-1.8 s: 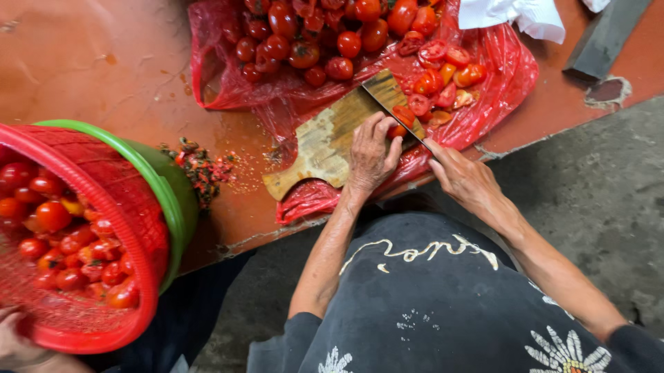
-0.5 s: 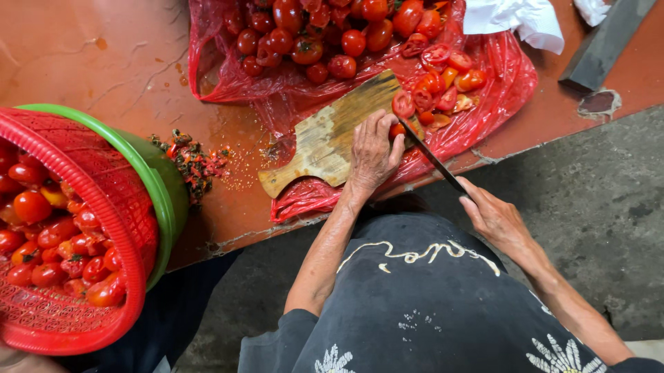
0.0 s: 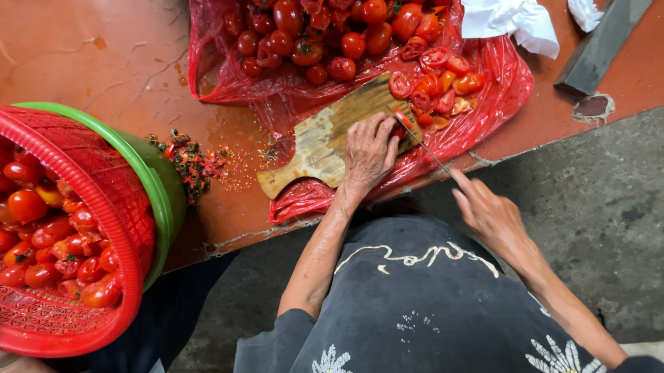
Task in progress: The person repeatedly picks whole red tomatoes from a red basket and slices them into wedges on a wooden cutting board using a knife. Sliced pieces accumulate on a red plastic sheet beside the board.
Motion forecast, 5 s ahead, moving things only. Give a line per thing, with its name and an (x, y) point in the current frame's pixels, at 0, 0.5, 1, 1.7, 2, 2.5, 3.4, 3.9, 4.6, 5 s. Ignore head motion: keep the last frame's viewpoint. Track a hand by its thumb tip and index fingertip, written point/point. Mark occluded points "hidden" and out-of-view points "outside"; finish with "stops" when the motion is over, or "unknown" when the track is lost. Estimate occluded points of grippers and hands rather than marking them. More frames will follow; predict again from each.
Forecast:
kitchen knife: (428, 153) (424, 145) (420, 145) (399, 121) (411, 134) (424, 129) (432, 155) (424, 151) (414, 149) (420, 157)
small red tomato: (341, 69) (341, 69) (341, 69) (341, 69) (341, 69) (353, 79) (395, 122) (389, 125) (391, 125) (388, 130)
left hand: (395, 140)/(392, 119) (398, 136)/(389, 116) (392, 136)/(387, 118) (396, 134)/(390, 121) (365, 95)/(366, 93) (358, 86)/(353, 70) (395, 139)/(391, 118) (388, 143)/(387, 126) (389, 142)/(388, 127) (383, 143)/(381, 124)
right hand: (456, 197)/(453, 170) (453, 191)/(448, 162) (450, 192)/(445, 162) (429, 168)/(426, 143) (443, 183)/(439, 155) (447, 177)/(446, 148) (455, 203)/(455, 174) (453, 194)/(451, 166) (447, 196)/(441, 169) (454, 210)/(451, 182)

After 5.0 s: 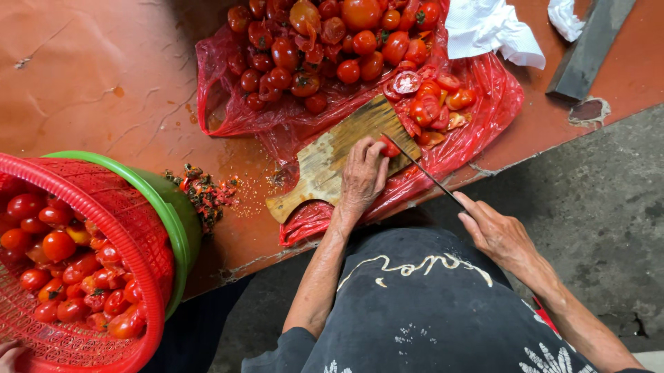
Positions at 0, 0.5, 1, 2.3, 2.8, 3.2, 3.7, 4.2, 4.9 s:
kitchen knife: (423, 170) (421, 169) (427, 169) (406, 154) (435, 133) (417, 149) (404, 155) (432, 169) (395, 139)
small red tomato: (349, 72) (349, 72) (349, 72) (349, 72) (354, 74) (387, 149) (386, 151) (389, 147) (392, 147)
left hand: (386, 160)/(382, 142) (387, 157)/(386, 142) (385, 149)/(384, 134) (372, 134)/(369, 126) (363, 81)/(355, 58) (391, 159)/(386, 135) (386, 163)/(383, 143) (388, 153)/(385, 135) (390, 155)/(386, 136)
right hand: (462, 221)/(456, 192) (454, 208)/(447, 182) (459, 218)/(455, 190) (439, 200)/(433, 171) (456, 180)/(457, 154) (445, 197)/(444, 169) (435, 198)/(430, 170) (463, 213)/(459, 184) (433, 188)/(429, 161)

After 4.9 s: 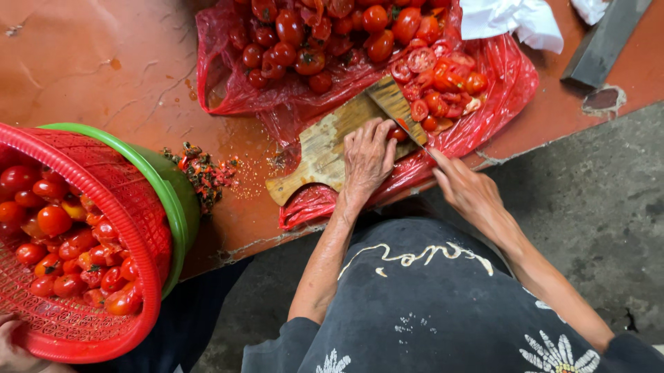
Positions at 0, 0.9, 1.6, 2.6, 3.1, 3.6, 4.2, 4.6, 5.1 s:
kitchen knife: (399, 124) (431, 156) (419, 150) (404, 126) (401, 131) (449, 142) (421, 129) (421, 128) (425, 153)
small red tomato: (397, 132) (400, 136) (396, 137) (397, 136) (394, 134) (390, 113) hidden hidden hidden
small red tomato: (321, 82) (321, 82) (321, 82) (321, 82) (321, 82) (321, 82) (319, 85) (391, 130) (395, 131)
left hand: (394, 141)/(391, 122) (402, 143)/(394, 125) (399, 143)/(391, 127) (395, 138)/(390, 126) (392, 140)/(387, 129) (388, 116)/(386, 111) (323, 88)/(305, 77) (392, 141)/(383, 120) (389, 135)/(385, 121)
right hand: (436, 176)/(434, 148) (465, 205)/(460, 176) (450, 197)/(444, 166) (439, 171)/(433, 145) (433, 181)/(430, 154) (476, 192)/(474, 164) (452, 177)/(448, 150) (450, 181)/(448, 152) (462, 202)/(457, 174)

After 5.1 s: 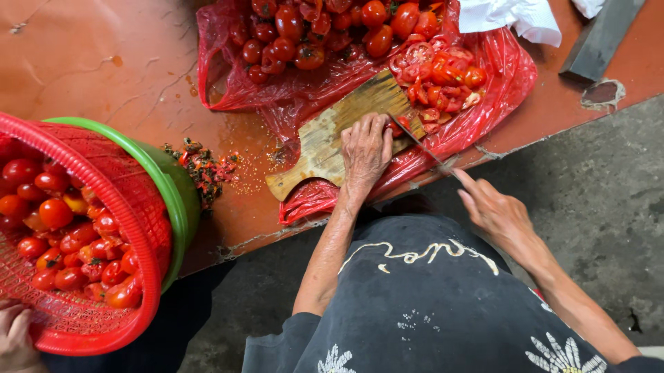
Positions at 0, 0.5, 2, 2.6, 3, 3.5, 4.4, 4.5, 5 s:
kitchen knife: (425, 149) (412, 147) (413, 150) (429, 125) (418, 128) (424, 125) (419, 131) (423, 129) (418, 132)
red tomato piece: hidden hidden (340, 3) (340, 3) (340, 3) (340, 3) (348, 2) (362, 31) (385, 121)
left hand: (389, 131)/(385, 118) (390, 137)/(385, 123) (345, 61)/(337, 52) (354, 91)/(357, 89) (217, 179)/(213, 178) (334, 60)/(332, 48) (343, 15)/outside (355, 48)/(359, 26) (383, 130)/(374, 107)
right hand: (462, 198)/(457, 170) (439, 190)/(435, 163) (446, 191)/(440, 165) (454, 174)/(454, 149) (449, 177)/(447, 149) (450, 175)/(451, 149) (440, 177)/(441, 151) (442, 173)/(444, 149) (445, 184)/(446, 157)

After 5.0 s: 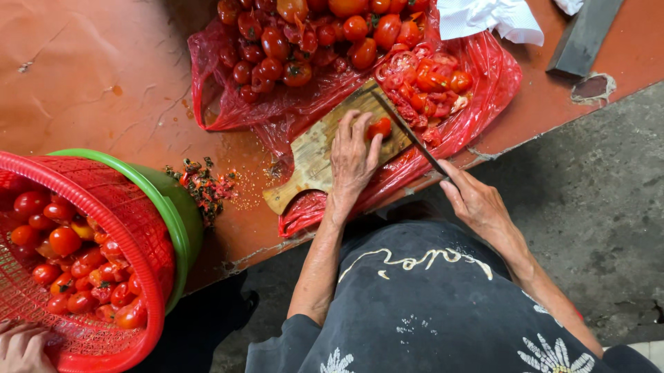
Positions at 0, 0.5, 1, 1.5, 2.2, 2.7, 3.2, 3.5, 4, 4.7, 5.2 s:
kitchen knife: (412, 137) (423, 156) (423, 148) (409, 147) (418, 159) (432, 140) (392, 134) (436, 132) (412, 138) stops
red tomato piece: (379, 128) (390, 131) (393, 130) (390, 133) (385, 134) (386, 134) (382, 133) (385, 130) hidden hidden hidden
small red tomato piece: hidden hidden hidden hidden hidden hidden hidden hidden hidden (344, 76) (383, 131)
left hand: (378, 137)/(367, 116) (391, 142)/(384, 125) (390, 140)/(385, 125) (387, 146)/(382, 131) (382, 145)/(376, 130) (383, 140)/(380, 130) (382, 140)/(378, 129) (383, 127)/(375, 116) (315, 26)/(290, 18) (334, 69)/(334, 67) (391, 140)/(381, 125)
right hand: (444, 187)/(442, 160) (459, 204)/(455, 177) (461, 190)/(453, 164) (446, 192)/(438, 162) (459, 203)/(450, 173) (465, 186)/(460, 158) (428, 177)/(422, 153) (468, 180)/(466, 153) (445, 180)/(439, 153) (441, 178)/(436, 153) (442, 188)/(438, 160)

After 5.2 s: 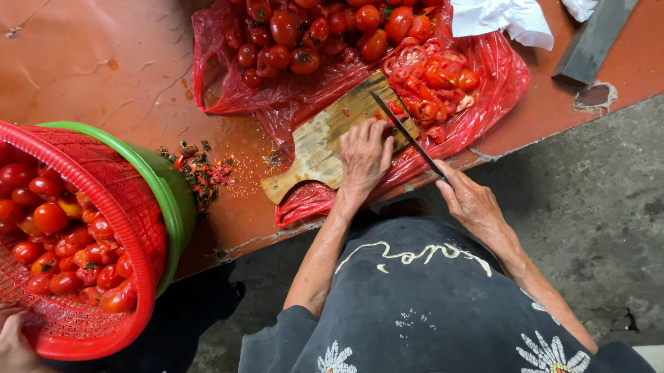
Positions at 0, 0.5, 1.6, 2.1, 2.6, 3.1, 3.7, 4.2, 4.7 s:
kitchen knife: (410, 138) (423, 149) (410, 136) (433, 137) (406, 133) (459, 116) (536, 67) (413, 129) (421, 120)
small red tomato piece: (384, 126) (382, 118) (398, 133) (392, 132) hidden hidden hidden hidden hidden
large orange-red tomato: outside outside outside outside outside outside outside outside (377, 108)
left hand: (391, 136)/(383, 121) (381, 131)/(379, 118) (396, 137)/(395, 127) (387, 138)/(390, 127) (319, 148)/(322, 148) (312, 92)/(310, 73) (340, 37)/(345, 13) (369, 8)/outside (377, 114)/(379, 92)
right hand: (440, 187)/(438, 159) (457, 193)/(452, 165) (442, 180)/(436, 153) (463, 185)/(462, 159) (438, 179)/(437, 153) (466, 172)/(475, 148) (528, 132)/(543, 111) (433, 180)/(437, 153) (442, 165)/(444, 141)

